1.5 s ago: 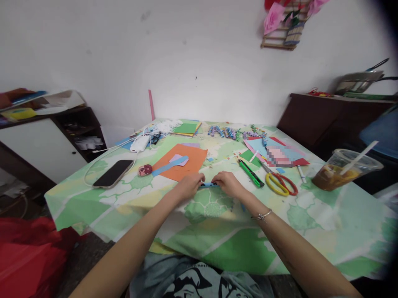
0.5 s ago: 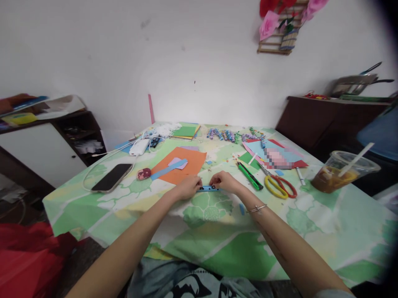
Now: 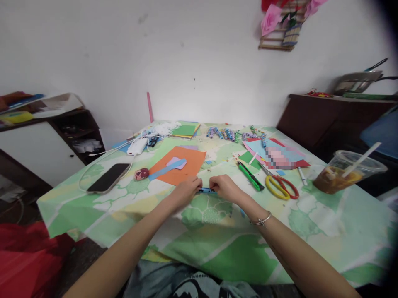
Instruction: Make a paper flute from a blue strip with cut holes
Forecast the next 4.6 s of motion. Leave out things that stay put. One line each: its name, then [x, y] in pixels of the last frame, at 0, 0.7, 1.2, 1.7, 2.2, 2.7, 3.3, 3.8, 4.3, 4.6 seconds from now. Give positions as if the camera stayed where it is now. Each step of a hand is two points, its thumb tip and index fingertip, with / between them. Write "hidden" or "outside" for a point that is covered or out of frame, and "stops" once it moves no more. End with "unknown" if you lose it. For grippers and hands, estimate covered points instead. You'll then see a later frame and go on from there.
blue paper flute with holes: [206, 190] [206, 179] [212, 163] [207, 165] [206, 165] [206, 166] [211, 161] [211, 163] [201, 156] [202, 156]
left hand: [199, 188]/[201, 191] [201, 171]/[196, 167] [215, 142]/[213, 145] [211, 144]/[209, 148] [210, 141]/[209, 148] [210, 143]/[208, 140] [214, 143]/[217, 137] [212, 145]/[215, 151] [196, 137]/[202, 145] [197, 137]/[203, 145]
right hand: [213, 188]/[210, 190] [215, 182]/[210, 182] [213, 167]/[212, 167] [207, 172]/[208, 171] [206, 174]/[207, 173] [206, 174]/[207, 174] [210, 171]/[211, 170] [210, 169]/[213, 170] [207, 173]/[206, 172] [206, 174]/[206, 173]

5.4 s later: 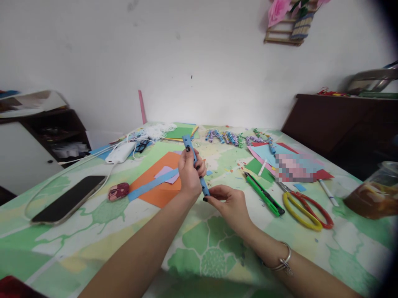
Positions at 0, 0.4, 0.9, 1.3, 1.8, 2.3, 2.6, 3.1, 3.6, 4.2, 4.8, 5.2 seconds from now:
blue paper flute with holes: [198, 167] [200, 168] [211, 174] [211, 174] [221, 170] [226, 170] [226, 170] [221, 184] [227, 170] [226, 163] [225, 168] [226, 164]
left hand: [191, 145]/[198, 155] [196, 145]/[201, 156] [214, 155]/[215, 169] [217, 158]/[216, 168] [224, 167]/[224, 175] [228, 169]/[230, 178] [227, 171]/[231, 177] [232, 170]/[229, 174] [234, 181]/[235, 175] [228, 182]/[229, 177] [224, 182]/[226, 179] [227, 176]/[229, 173]
right hand: [206, 198]/[205, 194] [207, 198]/[202, 196] [211, 201]/[212, 207] [210, 202]/[212, 206] [232, 162]/[230, 149] [229, 163]/[230, 154] [229, 165]/[228, 155] [224, 157]/[220, 149] [230, 140]/[229, 137] [228, 138]/[227, 136] [226, 143]/[224, 139] [226, 143]/[226, 142]

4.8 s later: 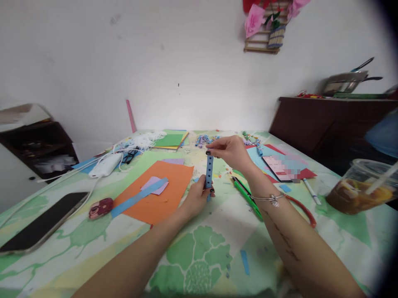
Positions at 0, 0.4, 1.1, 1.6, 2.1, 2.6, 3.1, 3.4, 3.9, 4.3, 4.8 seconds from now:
blue paper flute with holes: [209, 175] [210, 172] [204, 164] [203, 164] [205, 165] [204, 164] [201, 162] [200, 163] [200, 169] [201, 170] [198, 162]
left hand: [210, 189]/[212, 186] [212, 184]/[215, 180] [206, 178]/[207, 182] [207, 176]/[207, 182] [211, 180]/[210, 180] [211, 179]/[207, 182] [204, 172]/[205, 183] [203, 172]/[204, 184] [204, 172]/[206, 185] [202, 172]/[207, 182] [198, 173]/[205, 177]
right hand: [208, 151]/[206, 148] [207, 152]/[208, 150] [206, 156]/[203, 142] [202, 157]/[202, 153] [206, 157]/[200, 141] [205, 156]/[202, 138] [199, 153]/[204, 148] [197, 154]/[203, 151] stops

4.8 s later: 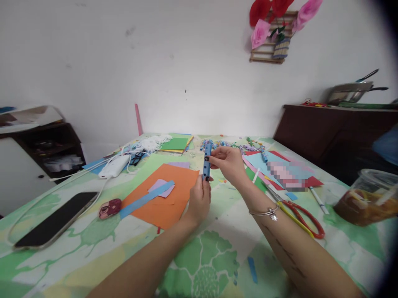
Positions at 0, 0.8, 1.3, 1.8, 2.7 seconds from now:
blue paper flute with holes: [206, 166] [207, 166] [208, 166] [206, 168] [193, 177]
left hand: [206, 178]/[212, 181] [207, 178]/[208, 170] [208, 175]/[212, 178] [207, 176]/[202, 161] [193, 166]/[187, 155]
right hand: [206, 158]/[210, 158] [209, 156]/[210, 144] [210, 158]/[210, 145] [208, 161]/[207, 149] [201, 163]/[200, 159]

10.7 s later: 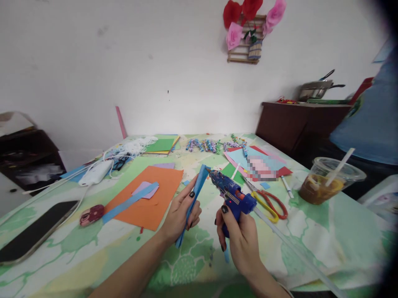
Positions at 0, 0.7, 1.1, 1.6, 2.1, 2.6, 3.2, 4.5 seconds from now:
blue paper flute with holes: [191, 205] [192, 207] [197, 213] [199, 214] [200, 213] [205, 205] [193, 208] [192, 205]
blue hot glue gun: [233, 197] [258, 188] [245, 173] [243, 172] [246, 173] [236, 176] [247, 186] [226, 210]
left hand: [195, 193]/[199, 179] [197, 193]/[203, 178] [201, 200]/[211, 184] [203, 203]/[214, 187] [204, 204]/[212, 186] [206, 208]/[203, 184] [195, 194]/[204, 192] [194, 193]/[197, 202]
right hand: [222, 204]/[219, 222] [228, 196]/[233, 195] [220, 182]/[226, 178] [221, 182]/[228, 178] [216, 188]/[225, 180] [215, 190]/[222, 182] [229, 192]/[225, 193] [213, 222]/[216, 240]

